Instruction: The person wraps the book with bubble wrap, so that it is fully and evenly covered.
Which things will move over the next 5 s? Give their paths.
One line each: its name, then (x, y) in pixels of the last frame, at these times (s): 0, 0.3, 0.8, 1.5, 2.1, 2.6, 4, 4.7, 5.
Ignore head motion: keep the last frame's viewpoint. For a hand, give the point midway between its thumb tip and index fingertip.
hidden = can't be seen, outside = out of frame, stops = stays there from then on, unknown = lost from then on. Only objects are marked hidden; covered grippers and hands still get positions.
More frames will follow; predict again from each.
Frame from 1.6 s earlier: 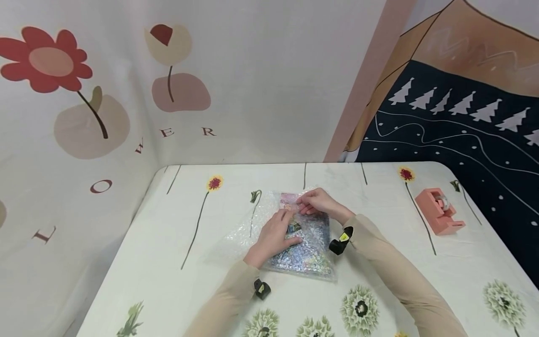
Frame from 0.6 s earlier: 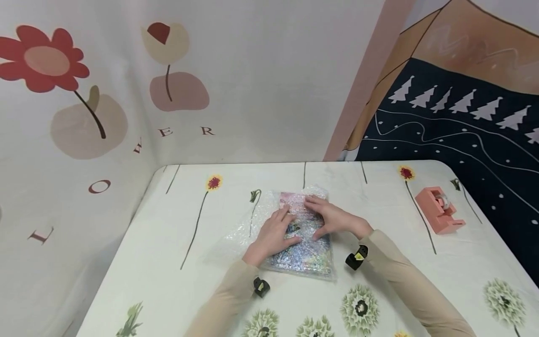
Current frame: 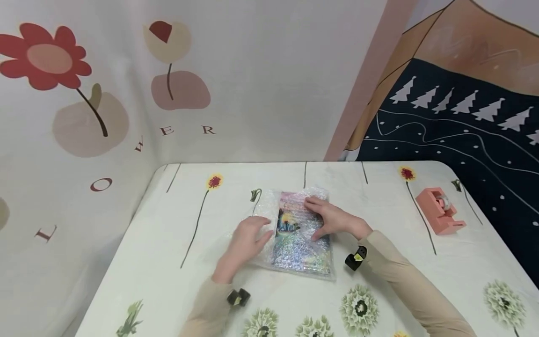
clear bubble wrap sheet: (282, 234) (277, 235) (276, 235) (277, 235) (300, 232) (299, 234) (305, 232) stops
left hand: (264, 227) (208, 234) (202, 248) (219, 234) (290, 243) (322, 258) (311, 247) (301, 230) (301, 230)

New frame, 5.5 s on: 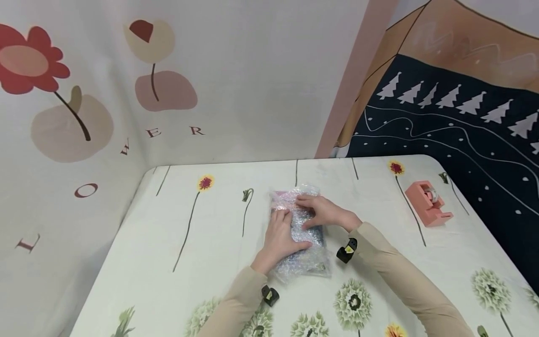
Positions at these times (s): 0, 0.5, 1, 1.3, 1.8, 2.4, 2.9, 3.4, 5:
right hand: (292, 216) (304, 207) (376, 187) (420, 185) (440, 199) (434, 187) (426, 188) (428, 190) (442, 192)

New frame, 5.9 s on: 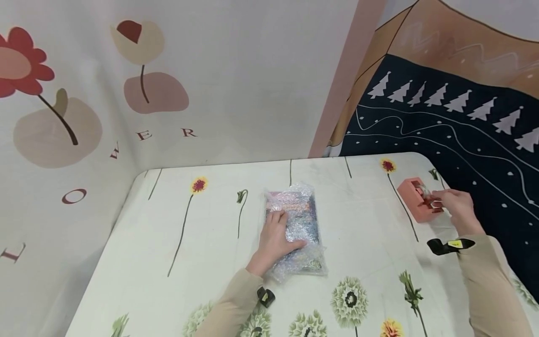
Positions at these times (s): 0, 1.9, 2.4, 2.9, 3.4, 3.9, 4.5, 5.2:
piece of clear tape: hidden hidden (436, 211) (439, 216) (438, 218) (438, 219) (434, 224) (434, 217)

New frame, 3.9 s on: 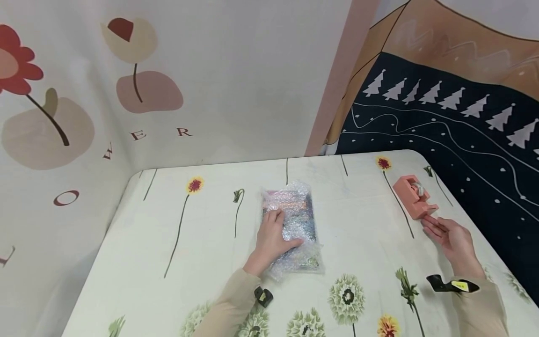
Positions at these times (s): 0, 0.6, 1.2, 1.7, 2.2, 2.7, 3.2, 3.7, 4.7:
piece of clear tape: (433, 216) (429, 221) (429, 214) (427, 221) (421, 211) (395, 199) (363, 194) (333, 195) (293, 210)
right hand: (430, 215) (422, 220) (420, 218) (423, 221) (414, 213) (390, 201) (357, 195) (326, 197) (288, 214)

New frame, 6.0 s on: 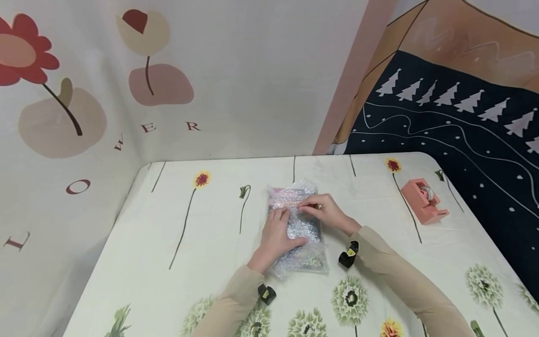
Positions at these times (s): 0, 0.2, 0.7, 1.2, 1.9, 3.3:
piece of clear tape: (297, 208) (297, 211) (297, 215) (301, 222) (300, 225) (297, 225)
right hand: (293, 210) (292, 213) (291, 217) (296, 227) (297, 232) (292, 231)

